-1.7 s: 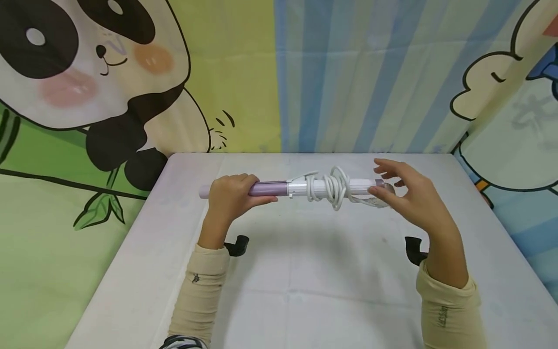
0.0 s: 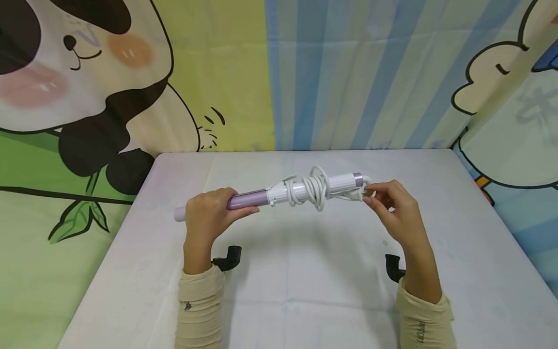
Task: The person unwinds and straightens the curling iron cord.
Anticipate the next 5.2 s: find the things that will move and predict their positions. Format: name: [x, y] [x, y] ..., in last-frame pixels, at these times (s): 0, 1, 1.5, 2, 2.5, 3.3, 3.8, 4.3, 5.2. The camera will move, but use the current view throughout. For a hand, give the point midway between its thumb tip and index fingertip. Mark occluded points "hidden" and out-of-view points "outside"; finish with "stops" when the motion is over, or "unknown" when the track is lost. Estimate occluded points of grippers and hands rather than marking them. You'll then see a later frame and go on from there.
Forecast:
white and purple curling iron with cord: [277, 195] [280, 196] [276, 197] [277, 197] [277, 192] [272, 191] [277, 194] [280, 196] [268, 189]
right hand: [369, 194] [363, 196] [357, 192] [352, 198] [350, 195] [359, 200] [343, 207] [361, 197] [371, 211]

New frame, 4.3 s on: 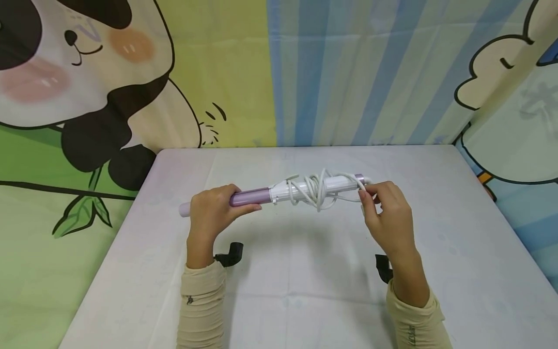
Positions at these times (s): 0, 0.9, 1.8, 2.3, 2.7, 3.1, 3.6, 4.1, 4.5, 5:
white and purple curling iron with cord: [281, 192] [268, 185] [275, 187] [278, 190] [276, 189] [272, 186] stops
left hand: [244, 205] [233, 200] [238, 201] [241, 202] [240, 202] [237, 201] stops
right hand: [362, 193] [371, 207] [335, 199] [336, 202] [358, 196] [386, 186] [427, 184] [423, 187] [370, 209] [363, 199]

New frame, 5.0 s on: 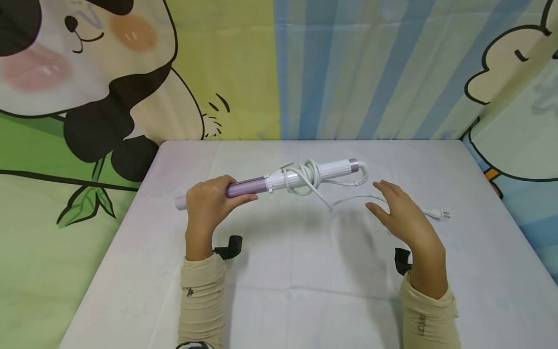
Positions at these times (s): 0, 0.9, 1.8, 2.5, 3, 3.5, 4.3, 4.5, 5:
white and purple curling iron with cord: [276, 181] [276, 182] [280, 189] [286, 199] [283, 196] [274, 181] [271, 175] [273, 176] [277, 180]
left hand: [240, 194] [240, 195] [245, 199] [250, 203] [247, 201] [239, 194] [237, 189] [240, 190] [242, 191]
right hand: [368, 196] [323, 217] [349, 200] [374, 182] [376, 188] [358, 200] [329, 210] [317, 209] [306, 215]

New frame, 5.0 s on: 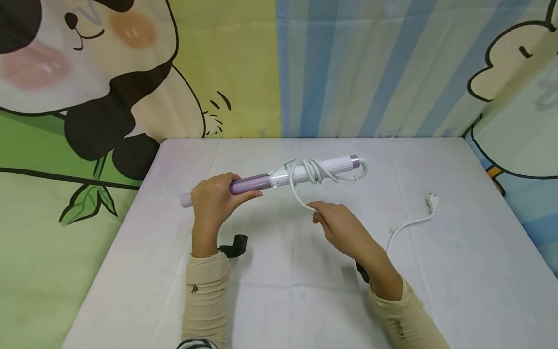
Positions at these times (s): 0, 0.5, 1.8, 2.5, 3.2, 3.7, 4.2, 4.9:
white and purple curling iron with cord: [279, 178] [282, 181] [278, 180] [262, 169] [272, 182] [275, 196] [267, 199] [240, 172]
left hand: [245, 190] [248, 191] [242, 191] [230, 184] [238, 195] [239, 203] [233, 206] [210, 190]
right hand: [308, 213] [332, 194] [371, 171] [387, 183] [419, 163] [445, 156] [457, 160] [434, 177]

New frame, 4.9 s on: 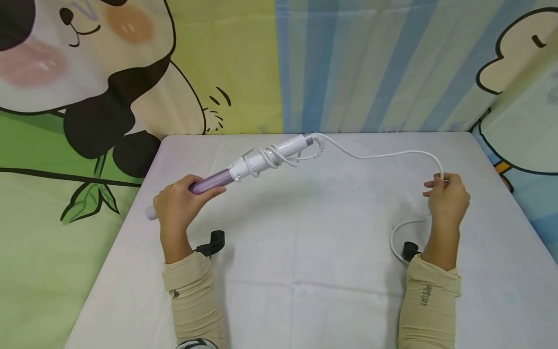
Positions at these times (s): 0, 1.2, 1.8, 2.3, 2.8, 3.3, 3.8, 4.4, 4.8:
white and purple curling iron with cord: [240, 170] [242, 170] [259, 181] [255, 177] [262, 184] [262, 187] [254, 185] [246, 163] [258, 173]
left hand: [209, 188] [211, 187] [225, 193] [220, 190] [230, 194] [229, 197] [221, 197] [215, 182] [225, 185]
right hand: [439, 175] [447, 181] [353, 166] [337, 191] [349, 189] [384, 165] [391, 169] [358, 196] [342, 190]

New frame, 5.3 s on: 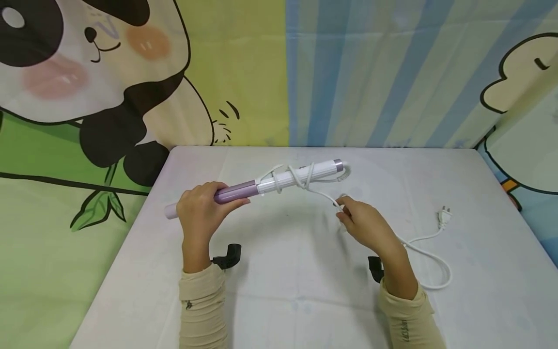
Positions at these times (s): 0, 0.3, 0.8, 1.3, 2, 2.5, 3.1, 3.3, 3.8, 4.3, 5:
white and purple curling iron with cord: [265, 185] [264, 188] [267, 193] [265, 190] [265, 188] [268, 197] [257, 200] [253, 187] [263, 188] [263, 188] [264, 194]
left hand: [233, 195] [232, 197] [234, 203] [232, 201] [231, 198] [234, 204] [225, 207] [220, 201] [229, 199] [230, 198] [231, 203]
right hand: [334, 211] [341, 208] [383, 185] [371, 202] [344, 230] [373, 197] [413, 179] [396, 191] [338, 203] [316, 226] [367, 190]

